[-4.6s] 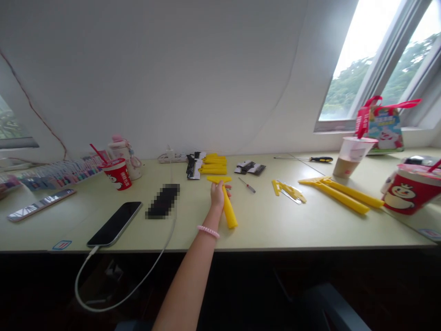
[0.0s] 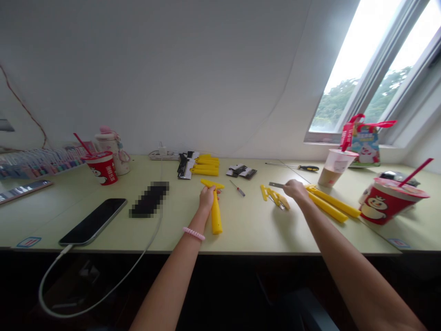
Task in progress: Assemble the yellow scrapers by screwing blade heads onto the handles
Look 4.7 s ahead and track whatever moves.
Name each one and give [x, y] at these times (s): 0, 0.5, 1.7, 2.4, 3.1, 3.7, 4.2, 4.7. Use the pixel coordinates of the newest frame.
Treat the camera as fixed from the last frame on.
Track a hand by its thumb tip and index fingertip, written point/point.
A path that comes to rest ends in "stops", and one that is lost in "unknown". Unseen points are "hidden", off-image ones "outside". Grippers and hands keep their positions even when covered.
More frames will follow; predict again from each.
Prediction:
yellow scraper handle: [216, 208] [216, 211] [214, 212] [213, 213] [213, 215] [216, 217] [219, 216] [212, 217]
metal scraper blade: [277, 185] [217, 180] [216, 180] [217, 181] [217, 185] stops
right hand: [281, 186]/[281, 189] [225, 182]/[224, 183] [226, 186]/[225, 187] [228, 185]/[227, 184] [225, 187]/[225, 188] stops

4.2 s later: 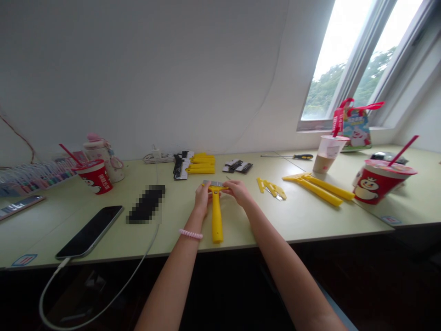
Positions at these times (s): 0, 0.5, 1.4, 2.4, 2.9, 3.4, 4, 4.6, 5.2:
yellow scraper handle: [217, 213] [211, 214] [210, 215] [211, 215] [210, 217] [211, 218] [210, 218] [215, 222] [213, 224]
yellow plastic clamp plate: hidden hidden hidden [251, 174] [223, 176] [221, 181] [220, 185] [220, 190] [216, 191]
right hand: [223, 184]/[224, 186] [221, 185]/[222, 187] [264, 179]/[269, 175] [247, 177]/[253, 178] [223, 181]/[223, 180] [222, 183]/[222, 185] [221, 187]/[219, 188] [222, 190]/[221, 193] [219, 190]/[216, 191]

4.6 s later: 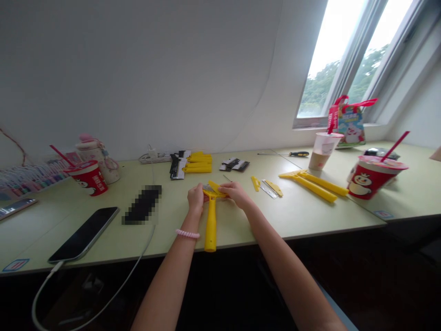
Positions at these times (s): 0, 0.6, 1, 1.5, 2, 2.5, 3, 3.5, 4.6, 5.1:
yellow scraper handle: [212, 221] [210, 223] [210, 222] [212, 220] [208, 217] [207, 208] stops
yellow plastic clamp plate: [216, 188] [213, 190] [211, 190] [213, 189] [214, 187] [203, 183] stops
left hand: [203, 186]/[206, 188] [203, 186]/[206, 188] [202, 188]/[207, 188] [205, 184]/[210, 187] [218, 185]/[217, 187] [203, 182]/[202, 184] stops
right hand: [218, 189]/[218, 192] [215, 189]/[213, 189] [215, 190]/[212, 188] [217, 189]/[217, 185] [218, 186]/[222, 184] [222, 186]/[220, 186] [217, 184]/[214, 184] [217, 183]/[211, 183] [226, 184]/[223, 184] [231, 181]/[227, 182]

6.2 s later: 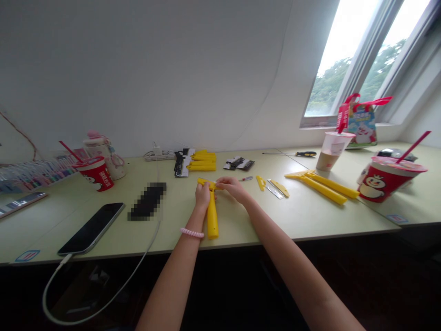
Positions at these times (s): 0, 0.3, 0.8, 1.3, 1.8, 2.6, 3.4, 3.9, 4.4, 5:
yellow scraper handle: [212, 211] [212, 210] [210, 205] [210, 205] [211, 206] [215, 217] [215, 220] [214, 216] [213, 225] [223, 192]
yellow plastic clamp plate: [209, 185] [208, 184] [201, 183] [203, 183] [204, 184] [225, 192] [226, 192] [223, 188] stops
left hand: [209, 183]/[208, 184] [209, 183]/[208, 184] [200, 182]/[201, 183] [202, 183]/[204, 184] [204, 183]/[207, 184] [227, 189]/[229, 187] [228, 190]/[228, 188] [223, 185]/[222, 187] [225, 199]/[228, 188] [223, 203]/[231, 191]
right hand: [217, 186]/[216, 186] [217, 186]/[217, 184] [226, 179]/[223, 179] [216, 190]/[213, 191] [219, 192]/[216, 192] [222, 188]/[220, 187] [222, 187]/[218, 184] [226, 186]/[226, 189] stops

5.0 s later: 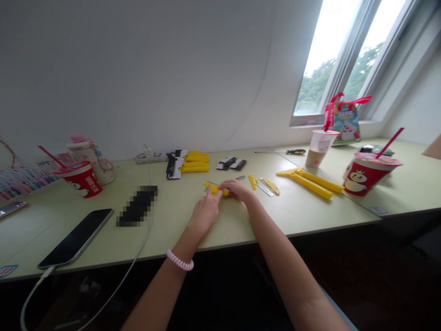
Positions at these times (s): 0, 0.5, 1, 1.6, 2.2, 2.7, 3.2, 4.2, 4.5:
yellow scraper handle: [215, 192] [194, 187] [190, 195] [194, 202] stops
yellow plastic clamp plate: [215, 188] [194, 162] [193, 170] [206, 177] [206, 178] [203, 178] stops
small screwdriver with clear and red handle: [238, 178] [238, 178] [238, 178] [238, 178] [238, 178] [238, 179] [227, 177] stops
left hand: [215, 203]/[223, 191] [201, 176]/[197, 165] [196, 181]/[189, 172] [206, 189]/[204, 177] [205, 188]/[203, 177] [201, 186]/[197, 177] stops
right hand: [220, 187]/[220, 189] [219, 179]/[216, 181] [215, 184]/[213, 186] [217, 183]/[215, 185] [223, 177]/[221, 177] [243, 178]/[240, 178] [232, 176]/[227, 178] stops

